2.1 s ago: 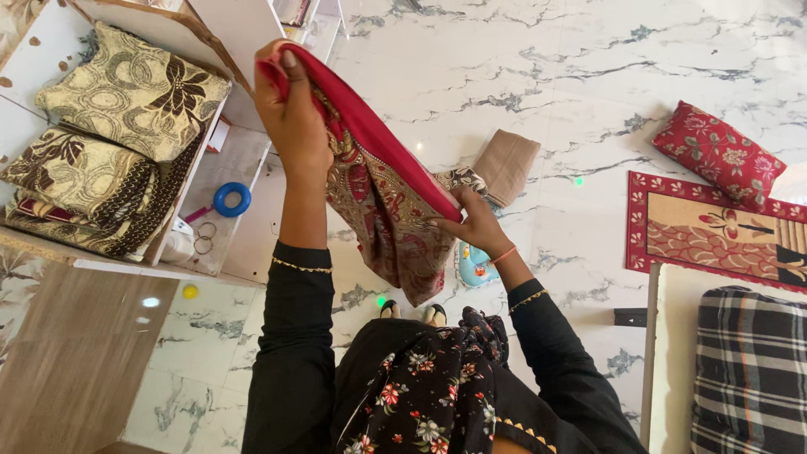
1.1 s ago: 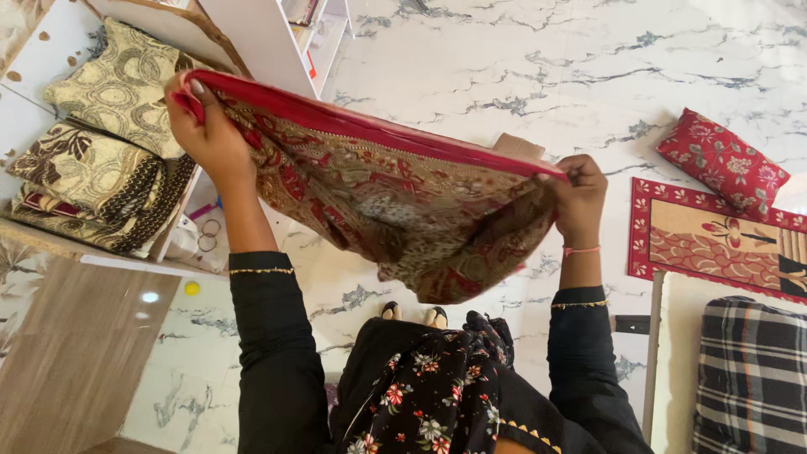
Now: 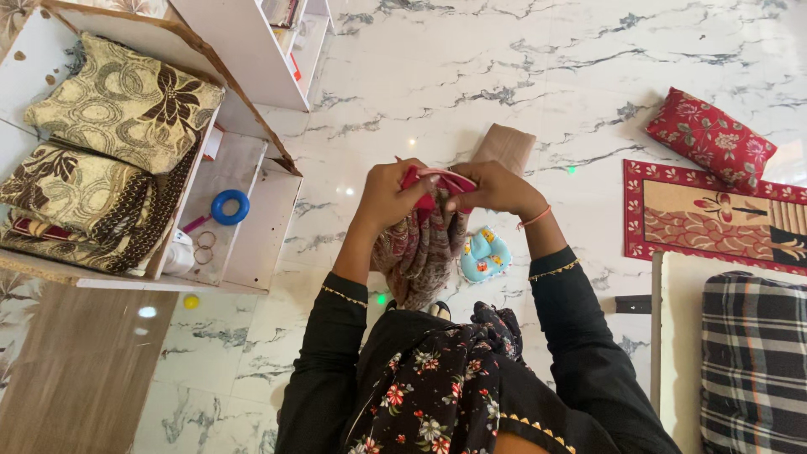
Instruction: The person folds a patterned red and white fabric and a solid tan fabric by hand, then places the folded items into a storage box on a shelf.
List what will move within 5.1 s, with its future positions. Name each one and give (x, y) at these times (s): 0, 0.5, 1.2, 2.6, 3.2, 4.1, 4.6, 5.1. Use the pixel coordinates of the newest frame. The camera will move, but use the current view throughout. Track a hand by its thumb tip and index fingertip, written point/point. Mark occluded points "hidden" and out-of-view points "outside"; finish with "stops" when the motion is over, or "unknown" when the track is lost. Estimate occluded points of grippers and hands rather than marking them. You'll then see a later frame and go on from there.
red and white patterned fabric: (420, 240) (399, 213) (418, 224) (410, 237) (396, 206) (385, 218) (382, 214) (374, 224)
left hand: (432, 179)/(428, 176) (314, 153)/(311, 166) (274, 197)/(269, 200) (437, 189)/(434, 158) (348, 150)/(309, 117) (319, 144)/(272, 127) (314, 159)/(266, 136) (275, 176)/(242, 157)
right hand: (450, 205)/(452, 189) (512, 207)/(512, 199) (593, 154)/(591, 158) (440, 178)/(441, 180) (506, 179)/(512, 172) (492, 211)/(482, 196) (499, 208)/(489, 185) (485, 199)/(482, 198)

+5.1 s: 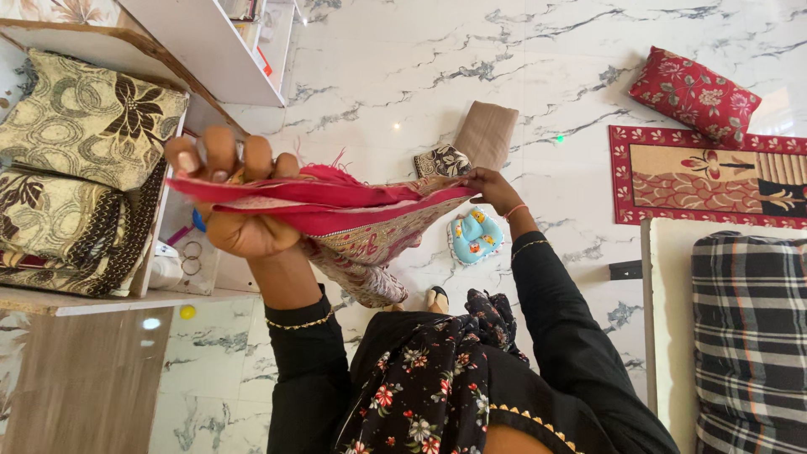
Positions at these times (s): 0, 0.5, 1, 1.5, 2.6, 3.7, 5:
red and white patterned fabric: (353, 224) (345, 236) (343, 237) (347, 236) (370, 185) (353, 203) (429, 204)
left hand: (232, 194)/(193, 178) (202, 207)/(167, 191) (199, 210)/(170, 193) (210, 217)/(177, 200) (193, 198)/(149, 181) (148, 169)/(143, 152) (360, 106)/(370, 97)
right hand: (467, 185)/(464, 184) (466, 196)/(457, 187) (457, 193)/(449, 189) (449, 209)/(442, 195) (613, 38)/(595, 30) (595, 111)/(580, 106) (428, 132)/(419, 126)

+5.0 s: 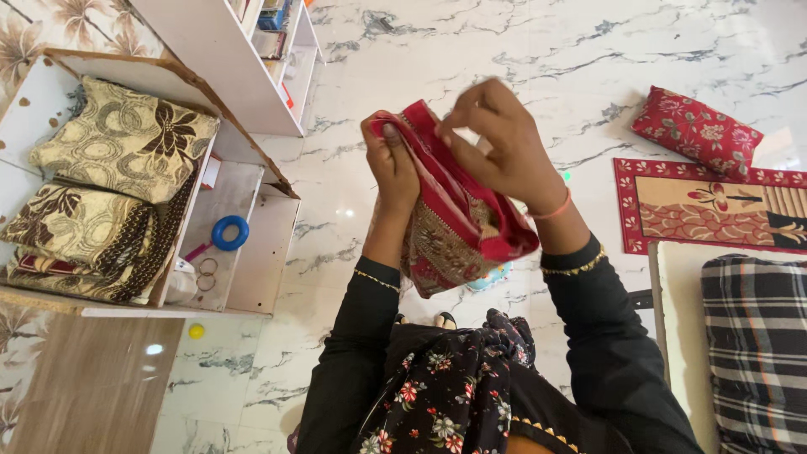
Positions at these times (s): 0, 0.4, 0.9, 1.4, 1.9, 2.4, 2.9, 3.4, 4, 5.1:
red and white patterned fabric: (451, 214) (421, 202) (405, 219) (415, 217) (397, 194) (444, 201) (455, 173) (487, 155) (527, 124) (530, 129)
left hand: (391, 125)/(399, 118) (366, 135)/(373, 126) (366, 150)/(361, 146) (326, 157)/(330, 150) (289, 151)/(300, 152) (427, 139)/(425, 133) (419, 197)/(415, 169) (434, 214)/(435, 184) (454, 214)/(433, 191) (413, 221)/(408, 214)
right hand: (455, 145)/(447, 139) (452, 209)/(450, 159) (426, 221)/(424, 176) (478, 246)/(482, 220) (509, 162)/(511, 150) (461, 138)/(476, 106) (475, 104)/(489, 77) (520, 64)/(543, 43) outside outside

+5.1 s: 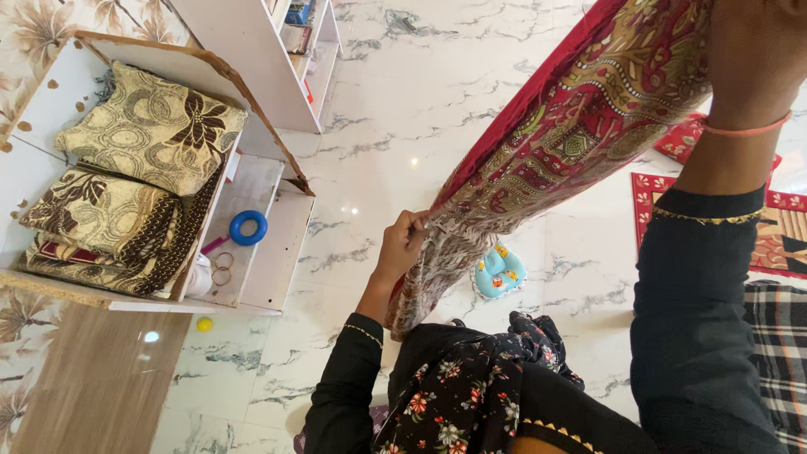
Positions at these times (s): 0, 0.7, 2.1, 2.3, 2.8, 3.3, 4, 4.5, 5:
red and white patterned fabric: (549, 145) (573, 161) (508, 192) (467, 295) (457, 239) (456, 205) (463, 200) (455, 165) (478, 194)
left hand: (421, 229)/(417, 221) (446, 208)/(436, 195) (476, 296)/(481, 276) (465, 268)/(473, 266) (416, 261)/(424, 247) (363, 192)/(372, 177) (361, 163)/(361, 157) (381, 137)/(382, 127) (446, 159)/(450, 132)
right hand: outside (727, 37)/(737, 21) (519, 79)/(523, 45) (514, 161)/(512, 140) (555, 215)/(513, 222) (543, 175)/(530, 152) (589, 123)/(580, 130) (579, 89)/(577, 97) (467, 251)/(452, 266)

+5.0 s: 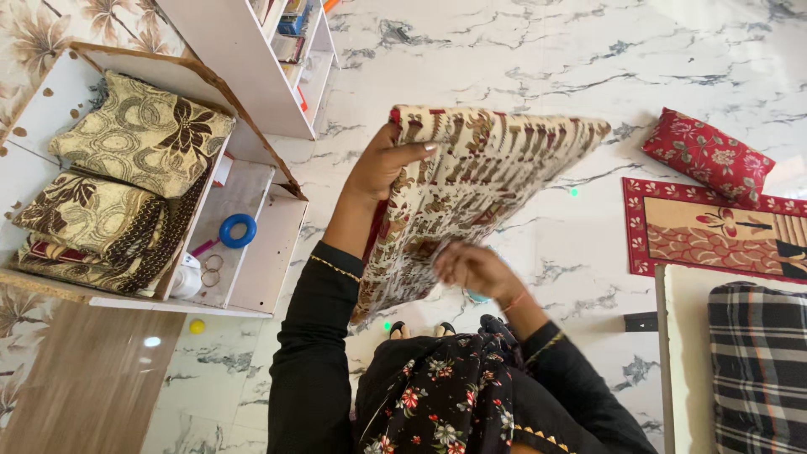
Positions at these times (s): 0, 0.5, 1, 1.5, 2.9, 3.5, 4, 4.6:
red and white patterned fabric: (460, 183) (446, 200) (453, 246) (430, 226) (418, 183) (384, 207) (306, 196) (275, 172)
left hand: (429, 147)/(434, 122) (335, 235)/(335, 239) (367, 207)/(335, 183) (365, 206)/(357, 180) (370, 235)/(366, 208) (320, 267)/(256, 246) (171, 234)/(55, 236) (208, 229)/(215, 221)
right hand: (454, 241)/(439, 256) (455, 179)/(426, 183) (487, 185)/(455, 189) (490, 193)/(463, 196) (496, 203)/(490, 196) (452, 172)/(463, 127) (392, 128)/(383, 117) (235, 104)/(219, 96)

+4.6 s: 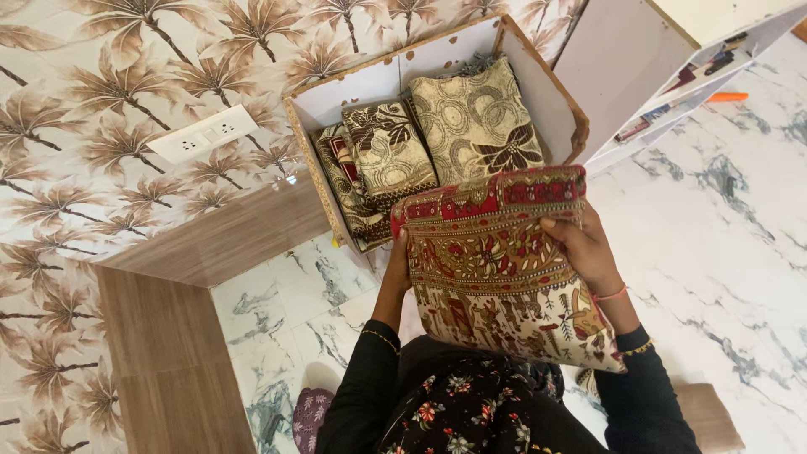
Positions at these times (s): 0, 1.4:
red and white patterned fabric: (498, 265) (387, 173)
left hand: (404, 233)/(410, 225) (380, 189)/(374, 196)
right hand: (546, 221)/(540, 201) (425, 162)/(430, 168)

